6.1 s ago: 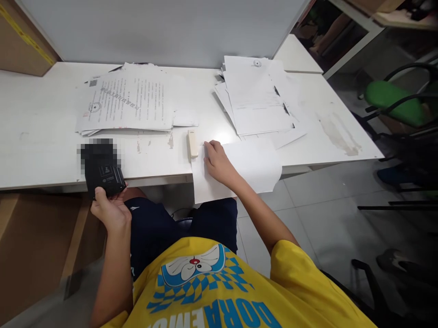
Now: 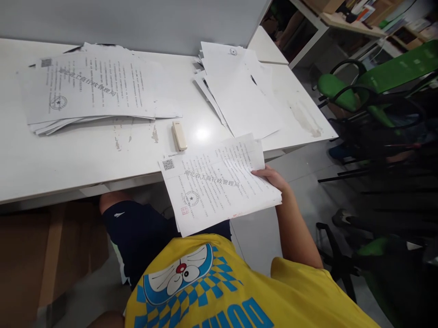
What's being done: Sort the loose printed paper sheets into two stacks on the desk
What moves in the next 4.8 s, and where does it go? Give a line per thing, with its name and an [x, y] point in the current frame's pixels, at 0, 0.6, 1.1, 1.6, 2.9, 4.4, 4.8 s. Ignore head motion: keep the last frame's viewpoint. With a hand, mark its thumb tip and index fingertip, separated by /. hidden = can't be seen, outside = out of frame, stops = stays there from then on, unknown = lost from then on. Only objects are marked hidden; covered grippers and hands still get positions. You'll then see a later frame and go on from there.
black handheld device: hidden [58, 186] [72, 183] [94, 172] [89, 167] stops
printed sheets with red stamp: [219, 182] [227, 170] [222, 168] [221, 167] [226, 174] [298, 86] [250, 101]
right hand: [251, 173]/[244, 166] [253, 163]/[247, 157] [248, 159]/[243, 154] [248, 159]/[244, 153] [253, 162]/[249, 155] [306, 135]/[321, 118] [253, 123]/[268, 116]

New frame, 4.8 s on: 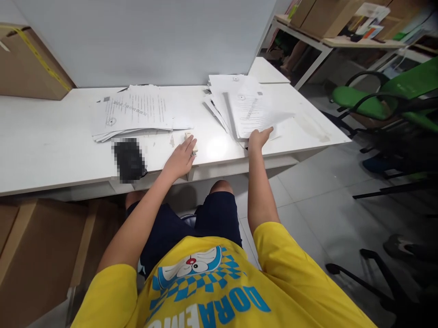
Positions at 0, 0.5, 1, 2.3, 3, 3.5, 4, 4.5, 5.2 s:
printed sheets with red stamp: [253, 111] [248, 106] [238, 97] stops
left hand: [195, 156]/[197, 140] [193, 157]/[193, 140] [115, 163]/[114, 164] [118, 161]/[117, 166] [118, 161]/[117, 166] [116, 163]/[115, 166] [120, 157]/[117, 157] [146, 134]/[148, 124] [142, 133]/[144, 125]
right hand: [258, 129]/[272, 123] [227, 131]/[242, 119] [224, 116]/[234, 108] [227, 116]/[236, 110] stops

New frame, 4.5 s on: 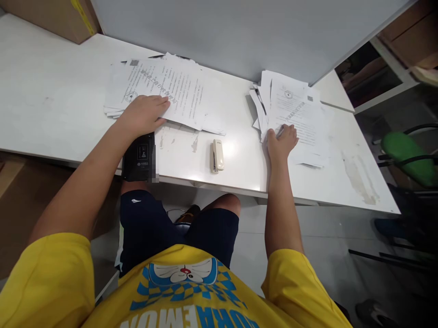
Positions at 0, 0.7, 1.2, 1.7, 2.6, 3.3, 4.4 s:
printed sheets with round seal: [164, 89] [163, 90] [163, 90] [164, 87] [263, 23] [208, 161] [248, 182]
left hand: [167, 122]/[172, 110] [163, 119]/[168, 109] [162, 117]/[166, 109] [156, 107]/[160, 107] [116, 39]/[121, 40] [139, 75]/[144, 93] unknown
right hand: [270, 131]/[281, 125] [269, 131]/[281, 124] [270, 131]/[281, 124] [269, 132]/[281, 124] [261, 153]/[258, 121] [250, 148]/[246, 136] [278, 177]/[276, 181]

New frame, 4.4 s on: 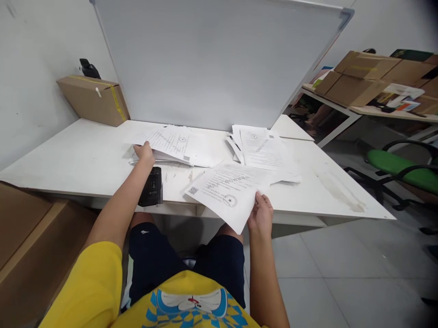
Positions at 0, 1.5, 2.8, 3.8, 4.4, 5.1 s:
printed sheets with round seal: [229, 193] [229, 237] [251, 229] [253, 223] [249, 226] [248, 224]
right hand: [256, 191]/[258, 195] [286, 246]/[264, 227] [288, 237]/[290, 223] [293, 228]/[294, 214] [287, 229]/[289, 216] [290, 228]/[291, 216]

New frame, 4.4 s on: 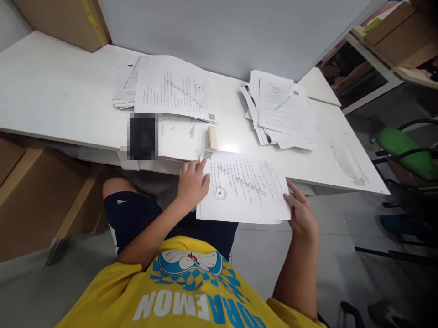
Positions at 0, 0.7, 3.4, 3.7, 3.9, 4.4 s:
printed sheets with round seal: [244, 189] [244, 186] [278, 114] stops
printed sheets with QR code: [174, 87] [174, 87] [174, 87] [174, 84] [173, 78] [168, 76]
left hand: [206, 174]/[206, 161] [202, 169]/[205, 157] [167, 114]/[177, 106] [162, 101]/[167, 103] [164, 93]/[166, 89] [175, 103]/[173, 92]
right hand: [282, 193]/[285, 182] [285, 193]/[288, 182] [279, 130]/[295, 130] [278, 132]/[293, 130] [278, 132]/[292, 128] [274, 133]/[286, 126]

